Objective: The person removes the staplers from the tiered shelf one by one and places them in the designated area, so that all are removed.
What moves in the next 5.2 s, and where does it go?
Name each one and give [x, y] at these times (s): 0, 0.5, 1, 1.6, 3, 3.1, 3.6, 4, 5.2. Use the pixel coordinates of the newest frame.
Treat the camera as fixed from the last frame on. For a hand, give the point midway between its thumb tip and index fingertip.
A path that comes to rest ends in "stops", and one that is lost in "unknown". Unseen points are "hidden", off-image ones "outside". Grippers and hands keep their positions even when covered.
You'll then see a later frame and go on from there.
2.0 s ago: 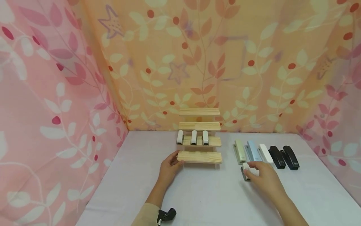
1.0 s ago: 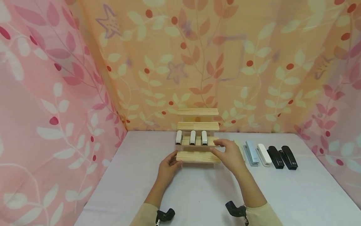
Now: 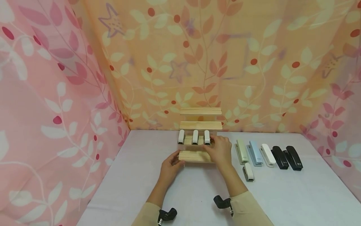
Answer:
small white stapler: [207, 137] [207, 137] [209, 138] [214, 140] [263, 151] [264, 153] [268, 164] [266, 168] [264, 174]
right hand: [205, 142] [206, 142] [210, 144] [216, 145] [267, 158] [268, 160] [272, 170] [270, 174] [268, 182]

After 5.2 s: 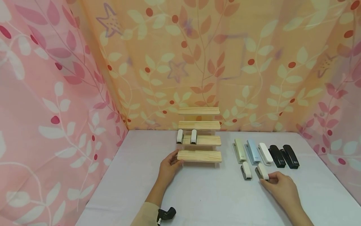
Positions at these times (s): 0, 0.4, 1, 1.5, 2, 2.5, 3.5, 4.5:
right hand: [265, 180] [265, 181] [266, 171] [259, 158] [241, 146] [213, 141] [192, 141] [193, 141]

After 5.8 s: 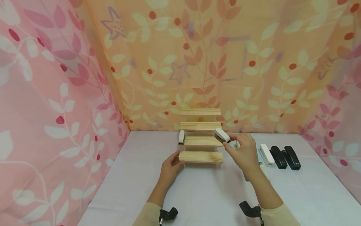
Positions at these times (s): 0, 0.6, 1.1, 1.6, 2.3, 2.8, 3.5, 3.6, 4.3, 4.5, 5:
small white stapler: [222, 136] [251, 143] [270, 153] [277, 162] [280, 169] [280, 172] [278, 174] stops
right hand: [226, 141] [255, 149] [276, 160] [282, 168] [284, 175] [283, 177] [282, 180] [282, 180] [278, 173] [272, 166] [239, 147]

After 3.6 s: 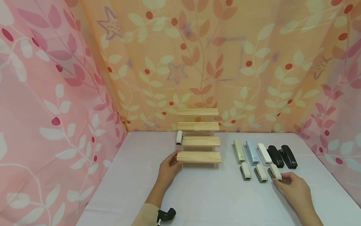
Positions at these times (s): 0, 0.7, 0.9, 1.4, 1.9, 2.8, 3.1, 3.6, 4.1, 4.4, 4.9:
right hand: [279, 179] [275, 172] [269, 165] [237, 147] [204, 142] [181, 142] [179, 142] [176, 141] [179, 142] [182, 142] [185, 142]

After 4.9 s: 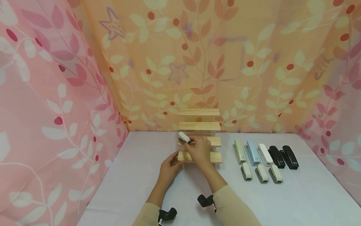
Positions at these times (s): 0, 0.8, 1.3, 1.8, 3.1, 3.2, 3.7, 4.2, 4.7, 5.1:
small white stapler: [184, 137] [204, 140] [229, 141] [259, 145] [288, 162] [288, 164] [290, 170] [290, 172] stops
right hand: [186, 142] [206, 145] [233, 147] [265, 152] [293, 170] [294, 171] [297, 175] [296, 177] [294, 181] [294, 181]

